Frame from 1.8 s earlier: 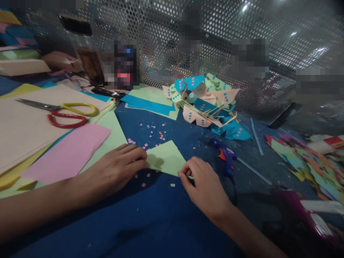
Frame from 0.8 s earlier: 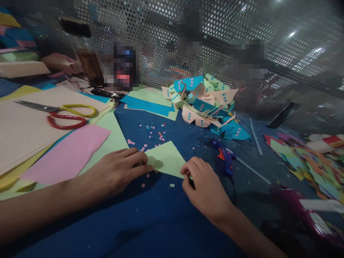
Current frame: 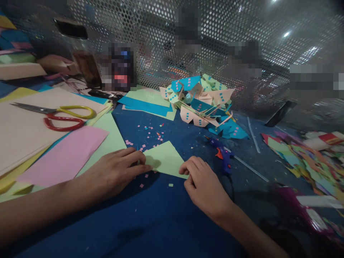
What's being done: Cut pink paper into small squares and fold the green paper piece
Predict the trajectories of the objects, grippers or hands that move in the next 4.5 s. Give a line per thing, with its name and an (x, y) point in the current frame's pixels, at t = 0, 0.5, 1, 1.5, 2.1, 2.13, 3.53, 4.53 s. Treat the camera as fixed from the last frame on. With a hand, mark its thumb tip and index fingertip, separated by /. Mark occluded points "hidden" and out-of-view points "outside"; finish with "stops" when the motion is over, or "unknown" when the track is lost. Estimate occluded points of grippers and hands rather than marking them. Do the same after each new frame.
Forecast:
right hand: (194, 180)/(183, 176) (194, 179)/(182, 177) (178, 176)/(179, 177) (179, 174)/(179, 176) (178, 173)/(180, 176) stops

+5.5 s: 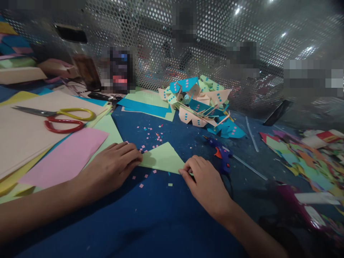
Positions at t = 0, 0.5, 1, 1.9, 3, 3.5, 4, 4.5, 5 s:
folded light green paper: (163, 158) (164, 157) (164, 157) (164, 156) (165, 156) (161, 156) (167, 146) (149, 142) (155, 147)
left hand: (139, 160)/(139, 163) (139, 168)/(149, 170) (144, 178)/(156, 171) (144, 174)/(149, 164) (133, 171)/(141, 165) (134, 169)/(141, 164) (142, 166)/(146, 165) (154, 159)/(151, 167) (153, 162)/(152, 168)
right hand: (182, 170)/(187, 175) (183, 171)/(179, 173) (175, 178)/(163, 169) (186, 174)/(177, 166) (202, 173)/(195, 168) (179, 167)/(179, 166) (184, 159)/(184, 162) (164, 163)/(165, 167) (164, 168)/(167, 157)

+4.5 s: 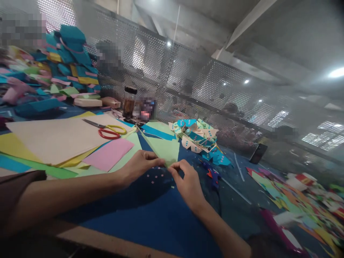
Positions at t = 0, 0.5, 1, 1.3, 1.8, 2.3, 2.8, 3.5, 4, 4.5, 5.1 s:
folded light green paper: (164, 150) (167, 154) (170, 159) (171, 160) (171, 162) (171, 168) (168, 173) (169, 175) stops
left hand: (168, 160)/(162, 169) (166, 162)/(163, 170) (165, 158)/(160, 170) (166, 160)/(160, 171) (167, 165)/(161, 175) (168, 169)/(161, 178) (168, 173)/(161, 181) (169, 176)/(162, 183) (169, 177)/(163, 184) (168, 177)/(164, 184) (168, 176)/(161, 183)
right hand: (171, 168)/(171, 172) (171, 170)/(173, 166) (167, 175)/(167, 176) (167, 176)/(168, 177) (168, 174)/(167, 172) (187, 162)/(181, 158) (176, 168)/(172, 166) (172, 170)/(174, 176) (171, 172)/(175, 178) (169, 173)/(175, 179) (173, 169)/(174, 178)

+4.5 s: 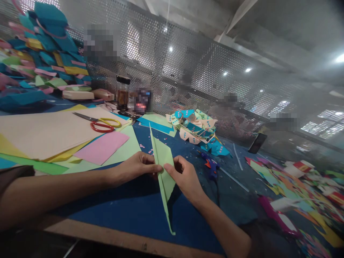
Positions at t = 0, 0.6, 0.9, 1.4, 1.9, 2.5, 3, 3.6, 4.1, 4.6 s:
folded light green paper: (165, 171) (164, 170) (163, 170) (164, 171) (162, 168) (162, 167) (162, 165) (163, 174) (163, 178) (162, 180)
left hand: (164, 169)/(161, 176) (164, 168)/(158, 175) (164, 169)/(158, 176) (164, 169)/(157, 176) (163, 166)/(155, 172) (163, 164)/(153, 171) (161, 164)/(153, 170) (164, 175)/(157, 177) (163, 179)/(155, 184) (162, 182)/(156, 187)
right hand: (165, 165)/(172, 171) (169, 161)/(171, 170) (167, 163)/(169, 171) (169, 161)/(174, 174) (168, 163)/(174, 173) (165, 164)/(176, 176) (165, 165)/(177, 177) (166, 165)/(176, 175) (167, 162)/(175, 177) (169, 159)/(176, 175)

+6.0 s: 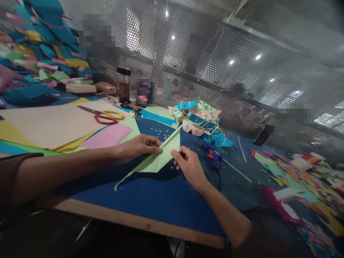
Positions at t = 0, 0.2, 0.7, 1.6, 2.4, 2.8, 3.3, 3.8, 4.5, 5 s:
folded light green paper: (160, 157) (158, 153) (158, 163) (163, 164) (163, 165) (162, 164) stops
left hand: (165, 152)/(162, 152) (165, 150)/(164, 145) (162, 158)/(164, 157) (159, 165)/(163, 161) (161, 165)/(165, 157) (157, 166)/(165, 159) (148, 165)/(165, 158) (146, 166)/(165, 157) (154, 161)/(164, 157) (159, 155)/(161, 157)
right hand: (171, 150)/(177, 160) (179, 146)/(183, 158) (166, 163)/(167, 165) (163, 167)/(166, 165) (167, 167)/(166, 163) (169, 168)/(166, 163) (174, 169)/(166, 165) (177, 167)/(167, 163) (172, 158)/(173, 158) (173, 155)/(172, 156)

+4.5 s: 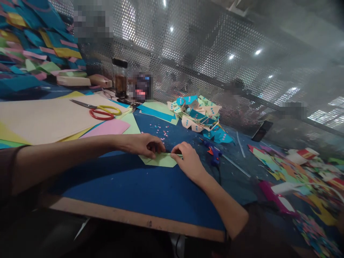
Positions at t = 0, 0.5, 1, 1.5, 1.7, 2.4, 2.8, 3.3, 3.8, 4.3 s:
folded light green paper: (161, 160) (160, 158) (161, 147) (163, 156) (163, 156) (165, 159) (165, 159) (165, 159) (164, 160) (165, 152)
left hand: (154, 158)/(164, 153) (159, 151)/(161, 153) (161, 143)/(159, 144) (166, 149)/(164, 151) (167, 149)/(164, 152) (168, 152)/(164, 155) (168, 154)/(161, 157) (170, 153)/(160, 158) (170, 156)/(162, 159) (168, 149)/(161, 151)
right hand: (172, 154)/(173, 155) (173, 152)/(172, 153) (189, 138)/(196, 130) (171, 146)/(171, 148) (172, 145)/(171, 148) (172, 145)/(173, 152) (173, 145)/(173, 151) (172, 145)/(172, 151) (172, 145)/(173, 152) (172, 146)/(170, 150)

